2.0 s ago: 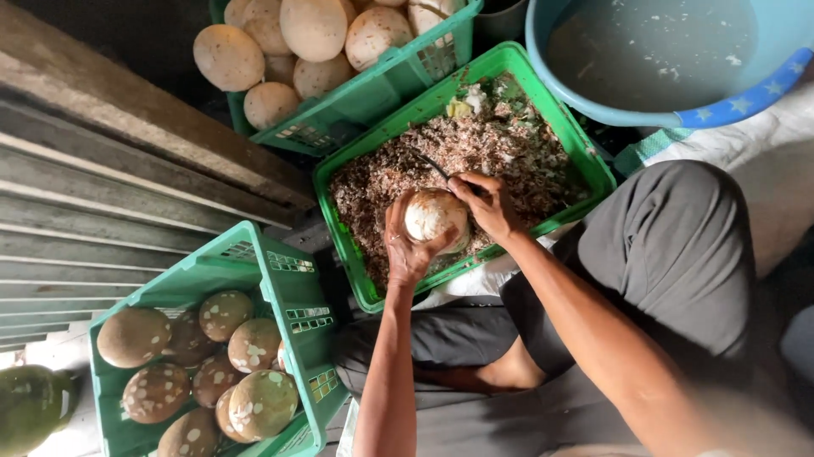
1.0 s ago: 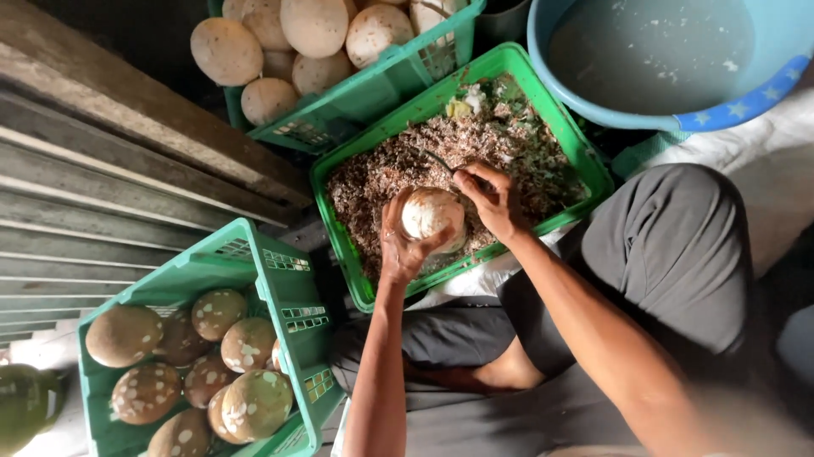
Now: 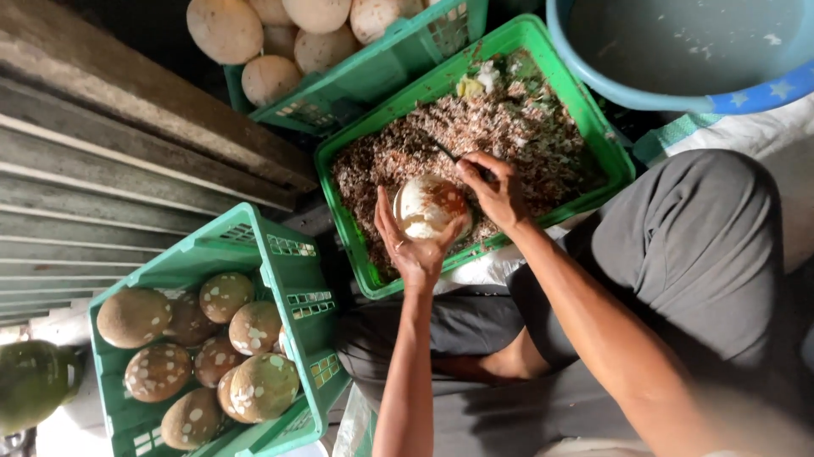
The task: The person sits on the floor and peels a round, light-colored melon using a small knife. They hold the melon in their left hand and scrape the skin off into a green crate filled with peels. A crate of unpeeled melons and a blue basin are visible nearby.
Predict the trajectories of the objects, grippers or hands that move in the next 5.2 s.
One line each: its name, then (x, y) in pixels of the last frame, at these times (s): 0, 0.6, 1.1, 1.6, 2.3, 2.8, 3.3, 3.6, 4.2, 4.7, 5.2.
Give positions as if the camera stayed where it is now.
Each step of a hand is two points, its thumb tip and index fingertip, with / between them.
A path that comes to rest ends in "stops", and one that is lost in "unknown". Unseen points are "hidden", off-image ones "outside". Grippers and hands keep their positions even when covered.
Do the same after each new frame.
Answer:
small dark knife: (450, 155) (443, 169) (410, 182) (411, 186) (410, 185) (410, 188) (428, 181) (439, 172) (407, 201) (416, 190) (414, 181)
left hand: (467, 222)/(383, 185) (470, 226)/(406, 182) (468, 218)/(417, 180) (468, 216)/(417, 179) (470, 216)/(418, 182) (466, 210)/(418, 184) (470, 212)/(415, 189) (474, 228)/(418, 180) (466, 211)/(431, 181) (441, 220)/(420, 182) (470, 216)/(425, 177)
right hand: (453, 167)/(453, 162) (447, 182)/(451, 180) (421, 187)/(422, 192) (427, 190)/(427, 191) (416, 188)/(420, 191) (426, 189)/(425, 190) (432, 188)/(433, 185) (441, 177)/(445, 183) (425, 204)/(426, 203) (437, 196)/(437, 196) (426, 186)/(426, 187)

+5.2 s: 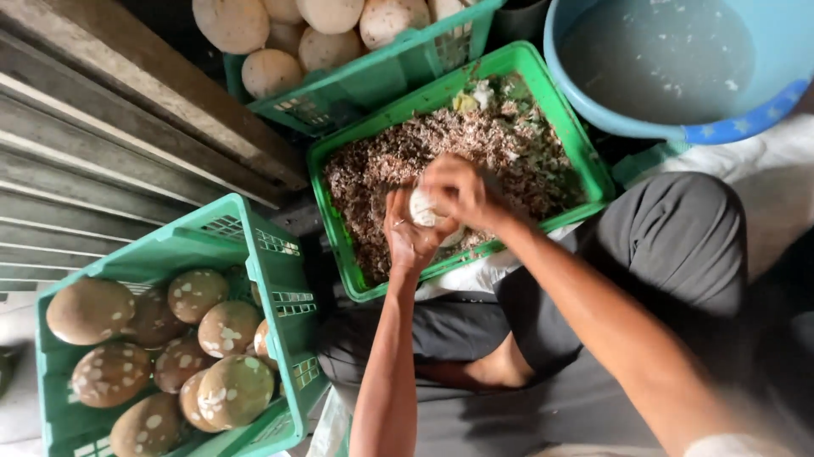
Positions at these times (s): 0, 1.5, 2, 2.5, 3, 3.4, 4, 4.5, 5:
partly peeled pale round melon: (429, 209) (446, 214) (436, 213) (439, 210) (443, 208) (424, 199) (441, 208) (451, 205) (435, 209)
small dark knife: (413, 185) (441, 175) (435, 186) (410, 185) (426, 178) (399, 221) (442, 173) (447, 165) (414, 206)
left hand: (465, 224)/(422, 184) (481, 233)/(419, 174) (466, 221)/(415, 179) (470, 217)/(404, 181) (471, 224)/(420, 186) (460, 221)/(411, 184) (465, 222)/(414, 184) (481, 232)/(421, 167) (470, 217)/(434, 178)
right hand: (425, 191)/(424, 192) (453, 180)/(454, 184) (438, 193)/(438, 200) (416, 187)/(417, 189) (431, 186)/(435, 185) (423, 214)/(426, 213) (445, 177)/(447, 177) (457, 171)/(455, 177) (436, 201)/(434, 202)

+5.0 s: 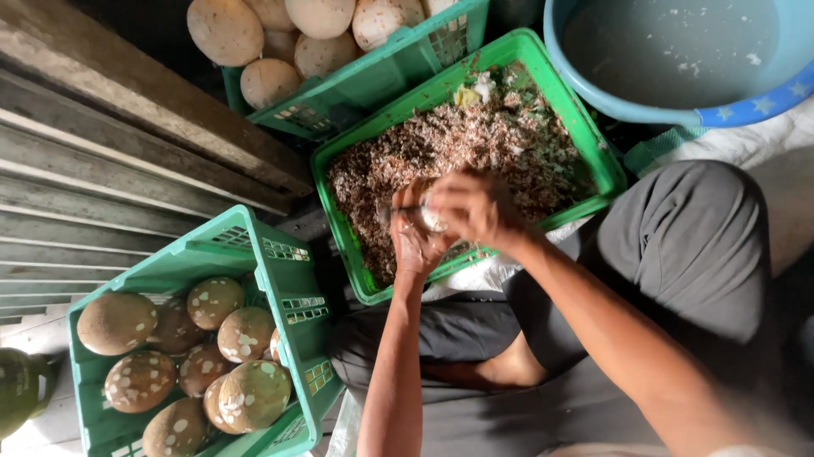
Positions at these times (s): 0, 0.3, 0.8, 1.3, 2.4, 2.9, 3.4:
partly peeled pale round melon: (434, 211) (441, 213) (442, 213) (440, 211) (441, 206) stops
small dark knife: (411, 209) (415, 192) (410, 192) (423, 187) (447, 156) (454, 164) (442, 172)
right hand: (434, 204)/(432, 204) (430, 197)/(431, 199) (429, 193)/(431, 196) (437, 205)/(438, 192) (455, 173)/(462, 171) (457, 175)/(459, 175) (448, 186)/(451, 186)

